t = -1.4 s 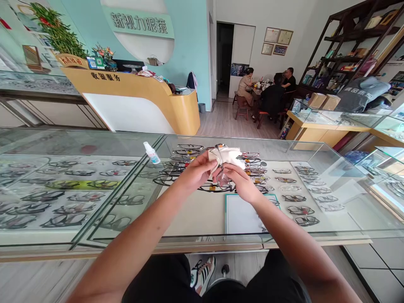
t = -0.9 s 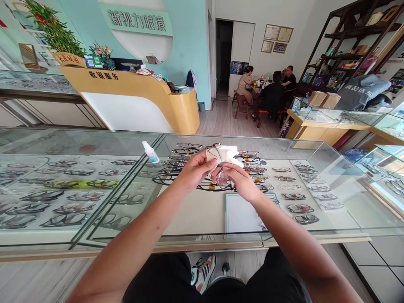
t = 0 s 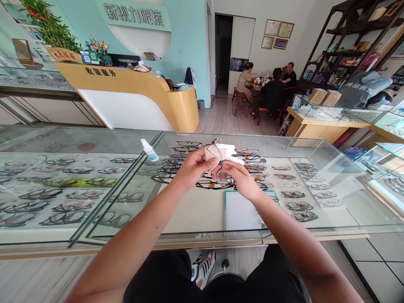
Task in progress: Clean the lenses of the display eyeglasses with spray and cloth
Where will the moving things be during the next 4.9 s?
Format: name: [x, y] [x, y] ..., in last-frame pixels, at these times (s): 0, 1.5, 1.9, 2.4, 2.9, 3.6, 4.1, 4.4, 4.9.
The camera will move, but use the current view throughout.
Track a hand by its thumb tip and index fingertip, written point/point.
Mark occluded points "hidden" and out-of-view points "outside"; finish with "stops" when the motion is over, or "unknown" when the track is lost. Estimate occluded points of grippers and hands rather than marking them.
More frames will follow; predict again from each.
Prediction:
beige cleaning cloth: [222, 154] [220, 154] [223, 156] [223, 160] [221, 155] [222, 161] [219, 157] [222, 162] [218, 158]
left hand: [219, 160]/[217, 161] [218, 164]/[218, 152] [219, 162]/[221, 154] [210, 151]/[211, 160] [218, 164]/[221, 155] [208, 150]/[210, 163] [220, 167]/[219, 158] [210, 153]/[210, 163] [219, 164]/[218, 160]
right hand: [221, 166]/[216, 178] [223, 164]/[217, 177] [218, 167]/[212, 180] [215, 169]/[209, 183] [222, 163]/[217, 177] [214, 171]/[207, 185] [218, 168]/[213, 181] [214, 172]/[208, 186] [218, 167]/[214, 182]

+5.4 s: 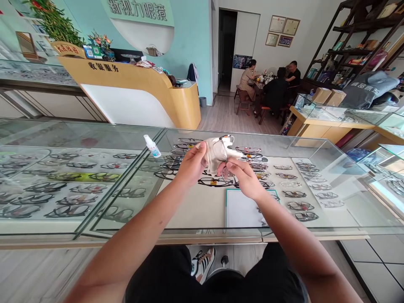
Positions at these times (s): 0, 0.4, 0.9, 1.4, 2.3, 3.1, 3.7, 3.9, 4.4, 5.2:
thin-framed eyeglasses: [224, 157] [224, 160] [225, 159] [228, 175] [227, 177] [226, 145] [227, 150] [226, 152] [227, 152] [229, 152]
beige cleaning cloth: [218, 152] [227, 153] [219, 154] [216, 169] [211, 199] [224, 166] [223, 167] [220, 173] stops
left hand: [206, 141]/[212, 150] [218, 153]/[216, 164] [207, 140]/[213, 154] unknown
right hand: [226, 161]/[221, 176] [223, 162]/[218, 177] [224, 168]/[218, 179] [241, 174]/[235, 176] [238, 178]/[237, 178] [228, 150]/[213, 153] [227, 153]/[214, 153] [225, 155]/[211, 154] [227, 153]/[213, 152] [229, 152]/[215, 151]

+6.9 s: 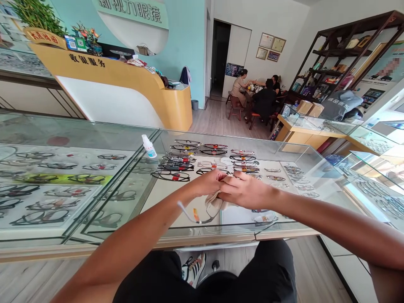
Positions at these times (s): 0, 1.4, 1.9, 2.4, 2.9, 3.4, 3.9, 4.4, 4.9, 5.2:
thin-framed eyeglasses: [213, 205] [221, 190] [260, 150] [255, 148] [258, 140] [258, 133] [233, 100] [233, 101] [238, 101] [240, 104]
beige cleaning cloth: [215, 203] [219, 193] [226, 202] [231, 212] stops
left hand: [230, 192]/[222, 189] [233, 168]/[217, 179] [236, 195]/[234, 197] [228, 175]/[231, 175] [246, 146]/[264, 108] [247, 141]/[250, 110] [219, 110]/[203, 77] [221, 114]/[201, 81] [220, 113]/[205, 80] [221, 116]/[208, 90]
right hand: [227, 192]/[224, 193] [225, 189]/[216, 189] [251, 162]/[245, 162] [253, 156]/[252, 162] [259, 145]/[265, 157] [257, 140]/[261, 150] [254, 124]/[274, 95] [253, 117]/[266, 95] [255, 115]/[265, 98] [255, 117]/[263, 98]

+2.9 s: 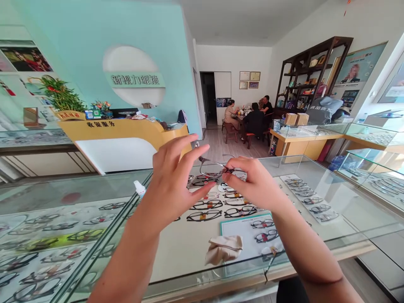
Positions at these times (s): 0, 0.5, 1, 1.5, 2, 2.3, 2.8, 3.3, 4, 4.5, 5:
thin-framed eyeglasses: [222, 171] [219, 165] [191, 144] [192, 144] [200, 142] [203, 143] stops
left hand: [214, 178]/[211, 148] [213, 174]/[201, 152] [182, 154]/[162, 135] [187, 155]/[163, 137] [187, 155]/[166, 135] [189, 156]/[170, 142] [189, 155]/[170, 142] [189, 152]/[175, 136] [189, 153]/[174, 137] [192, 155]/[176, 142] [191, 154]/[176, 138]
right hand: [224, 175]/[231, 185] [221, 171]/[225, 180] [216, 158]/[223, 133] [213, 152]/[218, 134] [218, 149]/[223, 133] [220, 149]/[224, 132] [220, 150]/[223, 135] [216, 151]/[224, 140] [219, 151]/[225, 139] stops

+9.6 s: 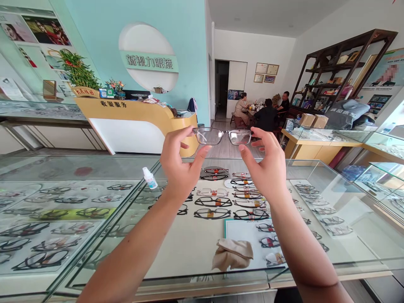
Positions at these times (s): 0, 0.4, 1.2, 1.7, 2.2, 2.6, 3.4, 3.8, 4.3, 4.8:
thin-framed eyeglasses: [225, 136] [226, 137] [219, 132] [220, 132] [226, 136] [224, 135] [217, 138] [221, 146] [228, 154] [227, 155]
left hand: [210, 147]/[195, 128] [210, 147]/[195, 129] [204, 141]/[189, 122] [206, 143]/[190, 125] [210, 147]/[194, 129] [209, 146]/[193, 125] [210, 146]/[190, 126] [214, 150]/[199, 127] [222, 158]/[213, 134] [224, 159]/[212, 133]
right hand: [243, 146]/[247, 131] [242, 145]/[246, 130] [244, 148]/[244, 128] [244, 147]/[245, 127] [242, 145]/[244, 131] [243, 145]/[246, 131] [243, 143]/[241, 137] [241, 142]/[236, 141] [233, 155]/[229, 157] [231, 155]/[228, 158]

